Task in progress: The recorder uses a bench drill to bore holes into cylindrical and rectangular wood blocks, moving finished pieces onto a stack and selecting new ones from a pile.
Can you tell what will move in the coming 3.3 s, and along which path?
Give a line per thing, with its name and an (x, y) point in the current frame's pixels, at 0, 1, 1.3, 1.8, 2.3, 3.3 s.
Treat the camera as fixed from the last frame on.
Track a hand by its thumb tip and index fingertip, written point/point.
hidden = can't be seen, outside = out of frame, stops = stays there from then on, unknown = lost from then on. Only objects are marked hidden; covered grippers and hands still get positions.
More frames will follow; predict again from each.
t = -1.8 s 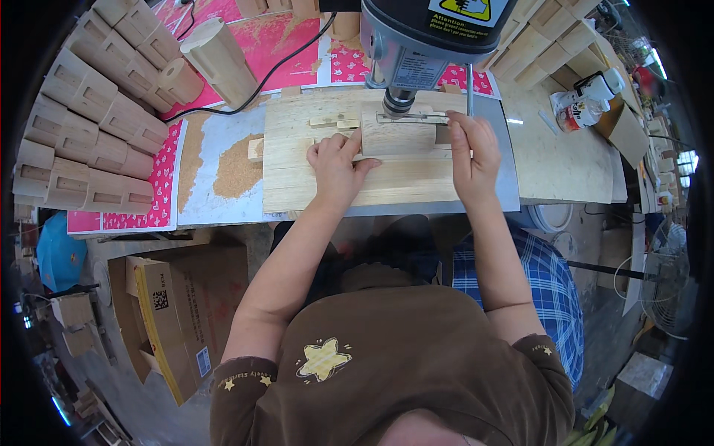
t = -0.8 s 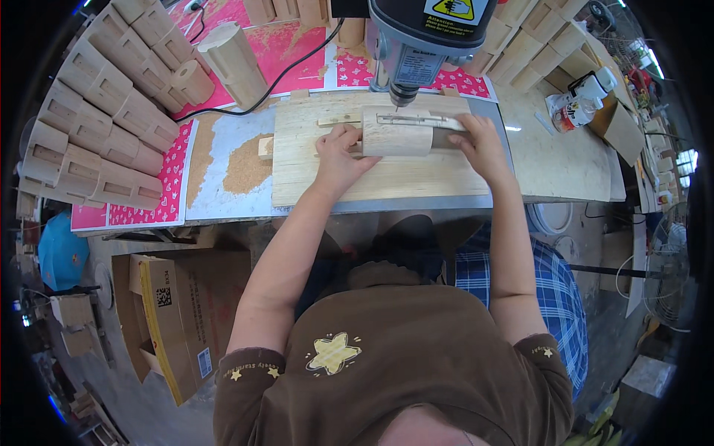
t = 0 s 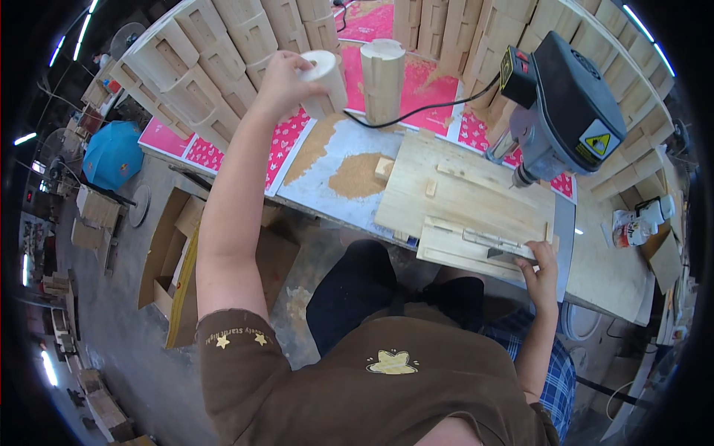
slotted wooden cylinder: (322, 85) (321, 45) stops
slotted wooden cylinder: (383, 67) (383, 67) (381, 65) (429, 181) (447, 225) (481, 196)
wooden jig with metal guide strip: (486, 251) (484, 254) (484, 253) (497, 244) (500, 242) (509, 210)
left hand: (326, 93)/(312, 72) (375, 82)/(343, 51) (402, 89)/(356, 65) (405, 203)/(402, 147) (419, 251)/(429, 193) (451, 214)/(452, 187)
right hand: (522, 261)/(529, 247) (516, 268)/(525, 251) (516, 265)/(526, 250) (527, 253)/(537, 239) (526, 251)/(534, 235) (537, 204)/(548, 188)

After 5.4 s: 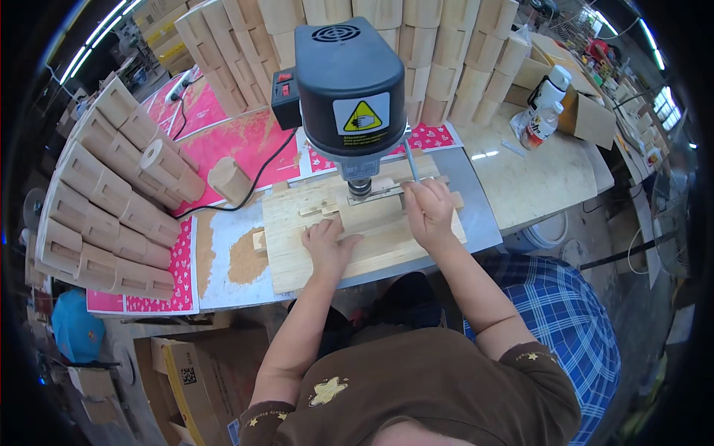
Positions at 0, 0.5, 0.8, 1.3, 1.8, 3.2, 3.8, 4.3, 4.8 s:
slotted wooden cylinder: (371, 211) (371, 211) (369, 207) (293, 257) (354, 249) (354, 209) (358, 204) (368, 205) (374, 205)
wooden jig with metal guide strip: (403, 205) (407, 202) (405, 200) (393, 233) (393, 237) (393, 203) (397, 202) (405, 200) (408, 200)
drill feed lever with red knob: (411, 162) (413, 101) (410, 92) (410, 92) (410, 92) (411, 139) (428, 157) (416, 112) (413, 162)
left hand: (359, 239)/(343, 218) (358, 238)/(346, 220) (361, 233)/(348, 217) (283, 271)/(279, 266) (328, 243)/(330, 257) (341, 242)/(325, 217) (347, 241)/(330, 213) (358, 236)/(344, 213) (359, 237)/(347, 215)
right hand: (406, 189)/(406, 188) (406, 46)/(415, 66) (408, 159)/(409, 129) (415, 225)/(417, 208) (410, 231)/(410, 213) (435, 124)/(433, 123) (438, 168)/(436, 171) (423, 76)/(425, 86) (414, 190)/(410, 187)

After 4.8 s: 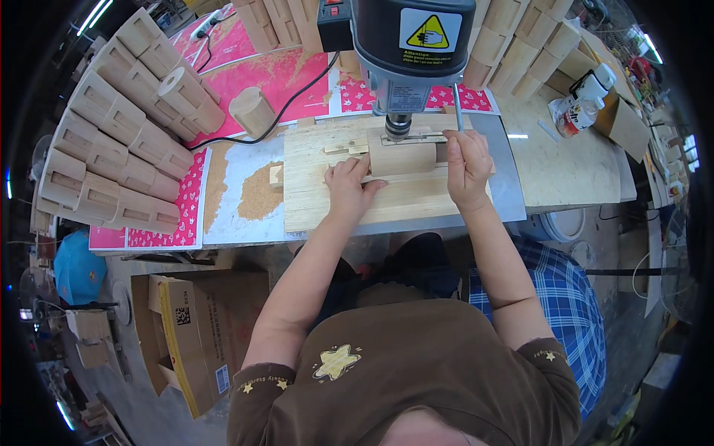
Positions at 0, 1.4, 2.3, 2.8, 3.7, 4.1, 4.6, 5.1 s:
slotted wooden cylinder: (403, 153) (307, 198) (390, 153) (376, 156) (376, 156) (373, 158) (397, 154) (403, 153)
wooden jig with metal guide strip: (440, 154) (416, 181) (429, 152) (416, 156) (417, 157) (413, 157) (437, 155) (441, 155)
drill feed lever with red knob: (457, 108) (484, 11) (484, 11) (484, 11) (461, 103) (471, 83) (464, 84) (463, 110)
left hand: (383, 184)/(373, 159) (292, 201)/(290, 208) (375, 197)/(357, 161) (363, 187)/(345, 158) (361, 189)/(349, 161) (361, 189)/(348, 163) (380, 184)/(366, 159) (384, 183)/(372, 157)
right hand: (453, 138)/(449, 135) (446, 172)/(446, 154) (437, 150)/(438, 129) (459, 108)/(468, 88) (460, 137)/(456, 118) (486, 72)/(482, 77) (486, 73)/(482, 86) (463, 138)/(457, 136)

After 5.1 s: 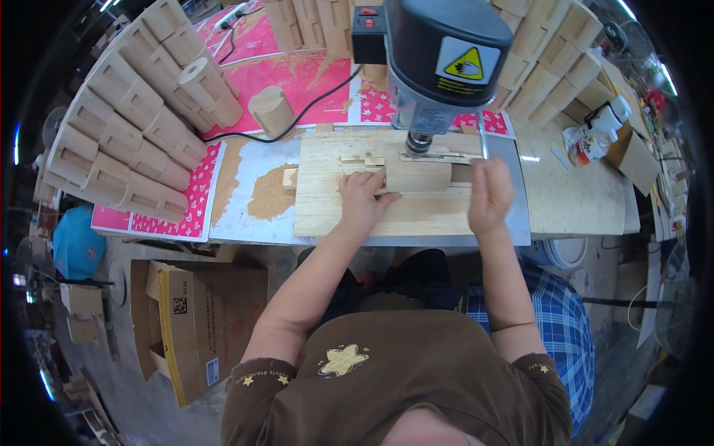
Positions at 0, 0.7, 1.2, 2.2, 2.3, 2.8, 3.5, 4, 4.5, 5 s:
slotted wooden cylinder: (418, 171) (416, 169) (264, 187) (186, 59) (187, 56) (179, 61) stops
slotted wooden cylinder: (271, 111) (271, 111) (271, 111) (271, 111) (271, 111) (269, 108) (196, 141) (343, 221) (393, 222) (405, 173)
wooden jig with metal guide strip: (455, 175) (453, 174) (421, 213) (418, 223) (420, 223) (420, 221) (420, 211) (424, 208) (428, 214) (443, 177)
drill feed lever with red knob: (483, 136) (517, 39) stops
left hand: (396, 197)/(387, 170) (395, 192)/(389, 171) (252, 199)/(237, 176) (188, 56)/(174, 49) (186, 54)/(175, 45) (294, 119)/(253, 103) (240, 135)/(173, 124) (337, 244)/(337, 191) (380, 241)/(383, 188) (392, 216)/(371, 178)
right hand: (480, 163)/(475, 161) (469, 163)/(471, 144) (464, 219)/(466, 205) (461, 229)/(465, 216) (460, 228)/(465, 216) (462, 226)/(464, 213) (459, 216)/(462, 201) (461, 202)/(461, 189) (453, 212)/(453, 198) (462, 178)/(469, 160)

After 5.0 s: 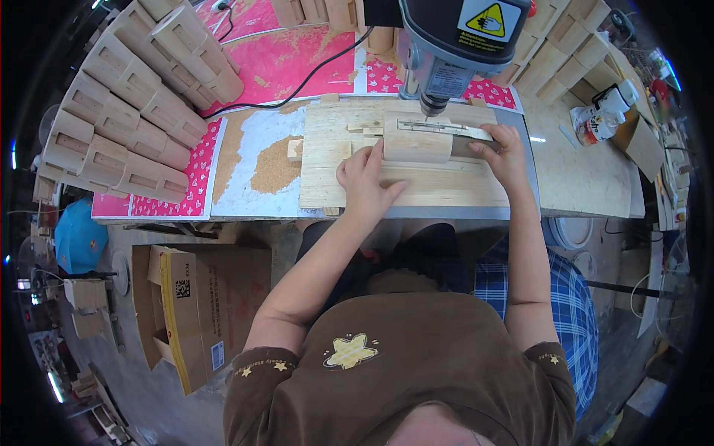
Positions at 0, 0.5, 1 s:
slotted wooden cylinder: (417, 140) (402, 140) (400, 138)
wooden jig with metal guide strip: (455, 147) (442, 144) (441, 143)
drill feed lever with red knob: (530, 13) (524, 42) (516, 75)
left hand: (403, 186)/(381, 147) (385, 172)/(373, 140) (381, 170)/(371, 139)
right hand: (473, 149)/(481, 131) (541, 67)/(550, 52) (534, 60)/(530, 67)

